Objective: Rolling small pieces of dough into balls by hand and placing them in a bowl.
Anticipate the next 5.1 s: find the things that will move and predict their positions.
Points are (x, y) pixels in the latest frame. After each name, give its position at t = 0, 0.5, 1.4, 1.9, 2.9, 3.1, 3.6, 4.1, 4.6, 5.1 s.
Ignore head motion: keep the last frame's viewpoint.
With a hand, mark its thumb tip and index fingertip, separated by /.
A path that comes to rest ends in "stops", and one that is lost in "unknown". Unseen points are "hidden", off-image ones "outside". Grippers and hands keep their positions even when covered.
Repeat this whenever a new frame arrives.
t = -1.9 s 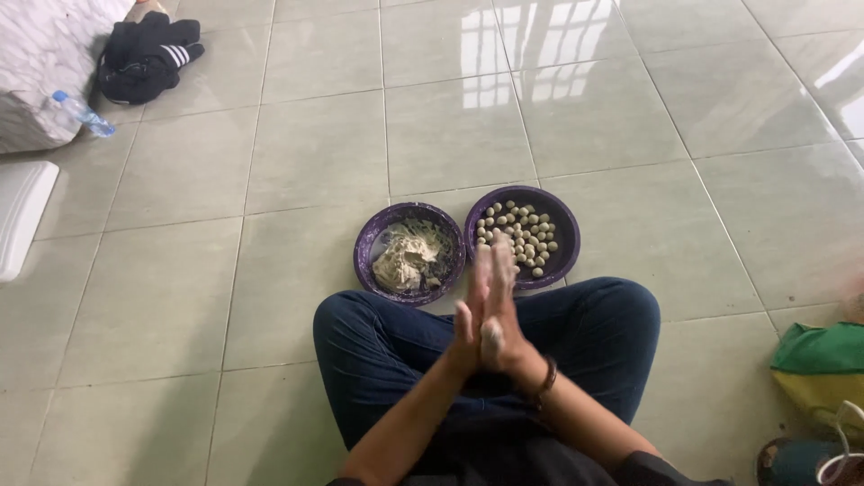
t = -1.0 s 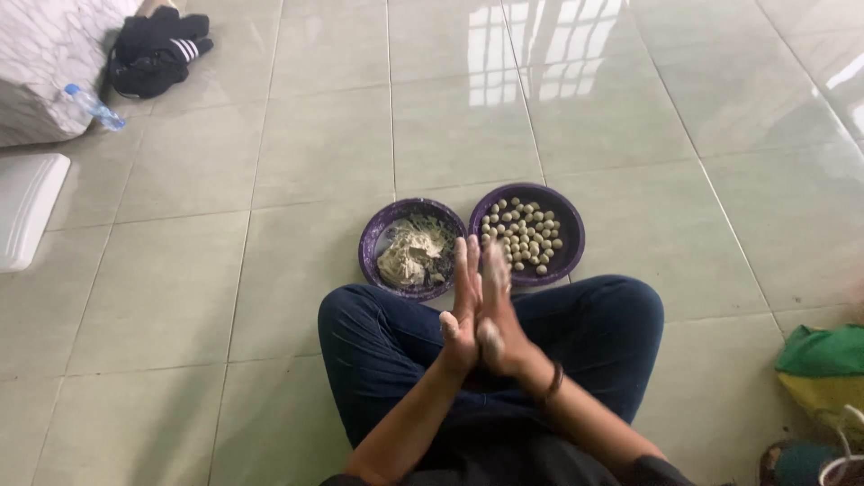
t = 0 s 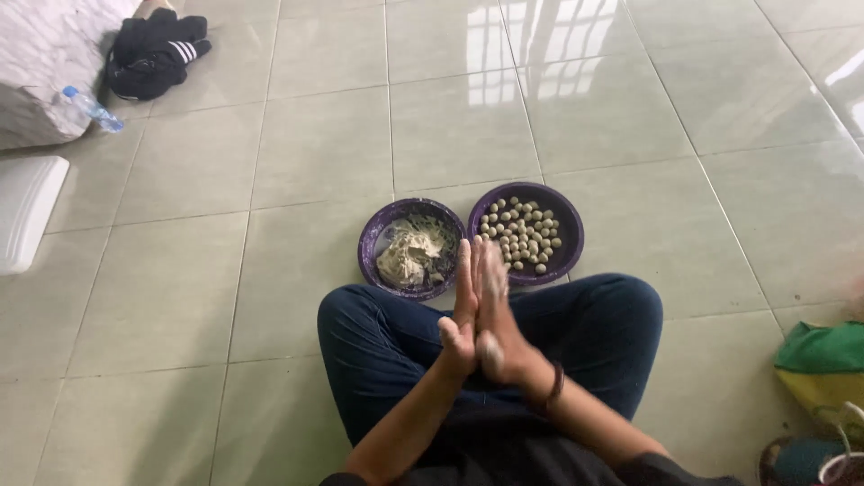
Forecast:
left hand: (463, 340)/(485, 255) (469, 328)/(496, 262) (471, 319)/(473, 250) (433, 346)/(461, 247) (446, 335)/(476, 253) (454, 323)/(473, 266) (454, 342)/(483, 255) (453, 314)/(461, 247) (464, 322)/(483, 258) (480, 328)/(488, 257)
right hand: (481, 342)/(480, 256) (489, 316)/(502, 234) (493, 349)/(502, 262) (487, 322)/(496, 244) (500, 306)/(506, 229) (497, 338)/(501, 261) (508, 301)/(511, 225) (504, 308)/(510, 234) (513, 344)/(510, 255) (522, 301)/(523, 230)

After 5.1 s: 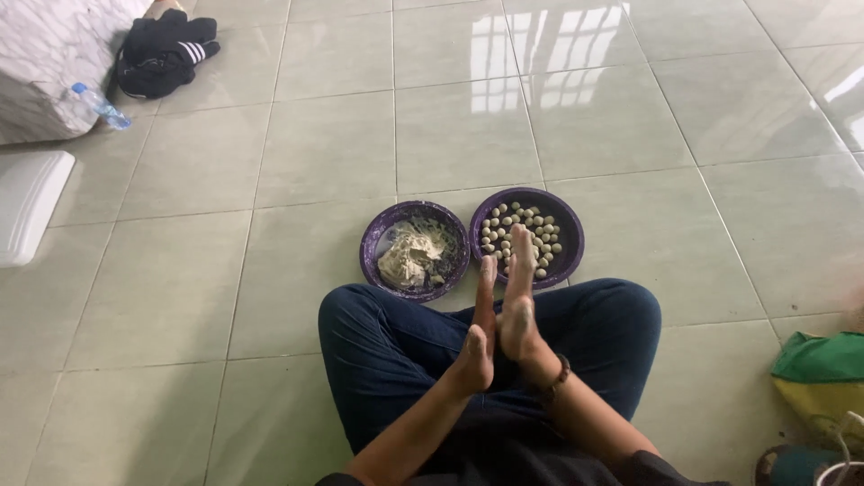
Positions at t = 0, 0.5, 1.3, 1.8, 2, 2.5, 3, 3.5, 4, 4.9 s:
left hand: (483, 325)/(492, 257) (464, 333)/(474, 261) (448, 313)/(465, 238) (487, 296)/(480, 246) (449, 322)/(471, 243) (484, 306)/(490, 247) (500, 324)/(499, 259) (451, 322)/(471, 242) (486, 333)/(459, 265) (484, 323)/(475, 252)
right hand: (525, 299)/(527, 231) (503, 316)/(501, 249) (499, 328)/(498, 255) (508, 308)/(510, 236) (502, 323)/(507, 249) (501, 308)/(504, 241) (520, 308)/(527, 232) (490, 350)/(491, 270) (490, 355)/(487, 274) (497, 316)/(523, 240)

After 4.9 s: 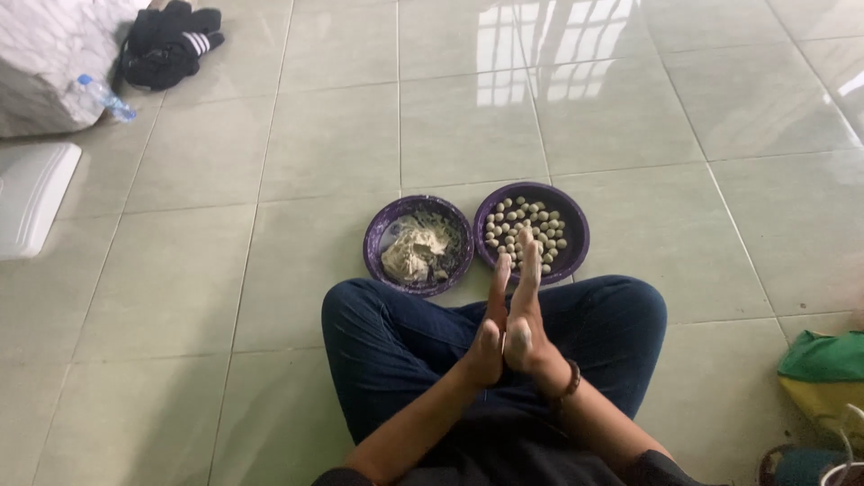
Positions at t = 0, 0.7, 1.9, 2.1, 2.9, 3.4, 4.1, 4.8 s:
small dough ball: hidden hidden (498, 324) (499, 323) (505, 322) (488, 315) (480, 308) (474, 304)
left hand: (489, 325)/(480, 254) (492, 320)/(505, 258) (482, 321)/(487, 247) (481, 304)/(492, 255) (482, 338)/(490, 258) (419, 302)/(469, 234) (451, 303)/(463, 235) (417, 279)/(479, 249)
right hand: (502, 318)/(530, 242) (510, 316)/(518, 245) (494, 310)/(527, 243) (493, 331)/(528, 267) (531, 316)/(541, 231) (506, 315)/(513, 240) (509, 309)/(522, 234) (520, 282)/(534, 215)

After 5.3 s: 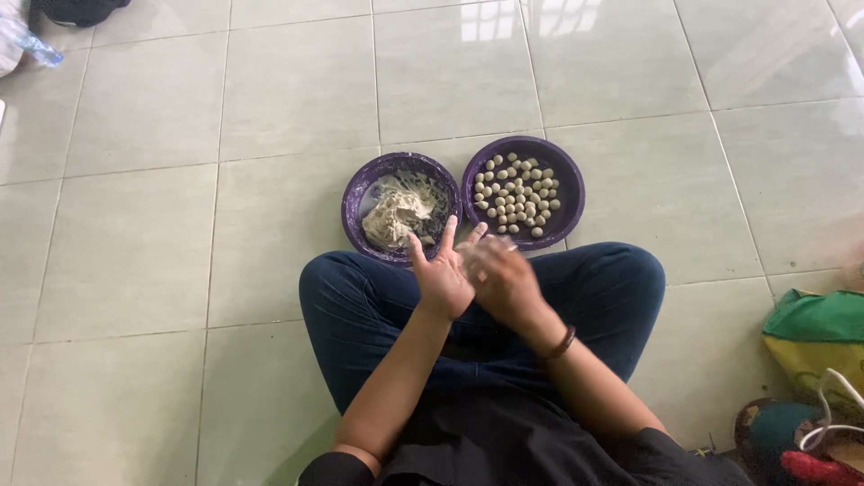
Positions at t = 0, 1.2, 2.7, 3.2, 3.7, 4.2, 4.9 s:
small dough piece: hidden hidden hidden hidden (443, 205) (439, 230) (437, 230)
left hand: (403, 236)/(448, 216) (385, 200)/(389, 208) (380, 212)/(382, 216) (378, 209)/(381, 213) (416, 168)/(430, 175) (419, 190)/(460, 196) (415, 190)/(460, 188)
right hand: (465, 263)/(461, 251) (409, 212)/(410, 208) (396, 213)/(400, 214) (405, 210)/(408, 210) (454, 199)/(443, 191) (440, 237)/(438, 230) (440, 224)/(447, 205)

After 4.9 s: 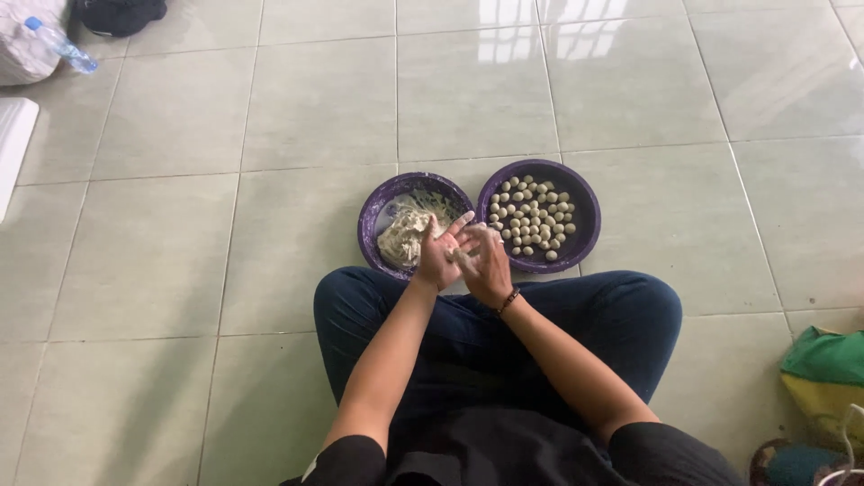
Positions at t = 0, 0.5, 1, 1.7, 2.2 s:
left hand: (429, 213)/(473, 212) (451, 242)/(495, 232) (456, 243)/(497, 224) (465, 272)/(500, 235) (451, 273)/(484, 223)
right hand: (453, 250)/(461, 230) (460, 260)/(475, 203) (468, 299)/(477, 227) (496, 292)/(517, 221) (490, 359)/(490, 266)

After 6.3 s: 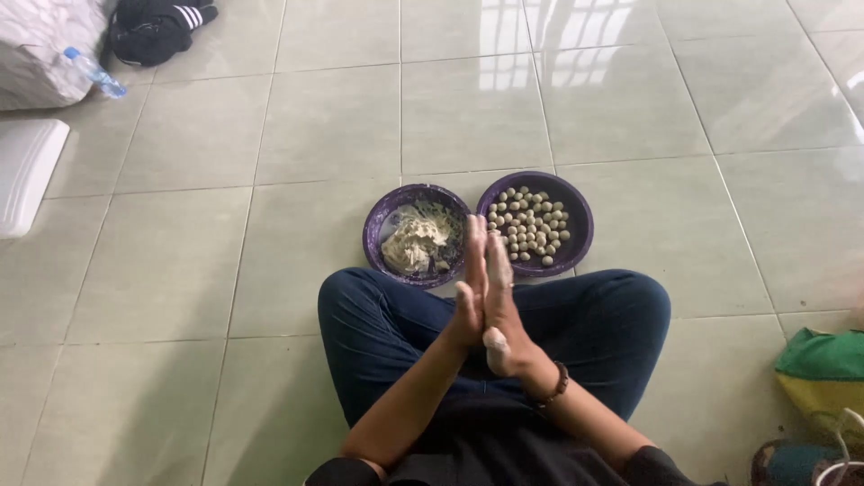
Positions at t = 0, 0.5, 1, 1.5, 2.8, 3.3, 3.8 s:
left hand: (474, 296)/(475, 214) (479, 287)/(497, 217) (490, 304)/(481, 224) (481, 288)/(502, 224) (488, 297)/(491, 223) (482, 300)/(497, 225) (485, 286)/(488, 219)

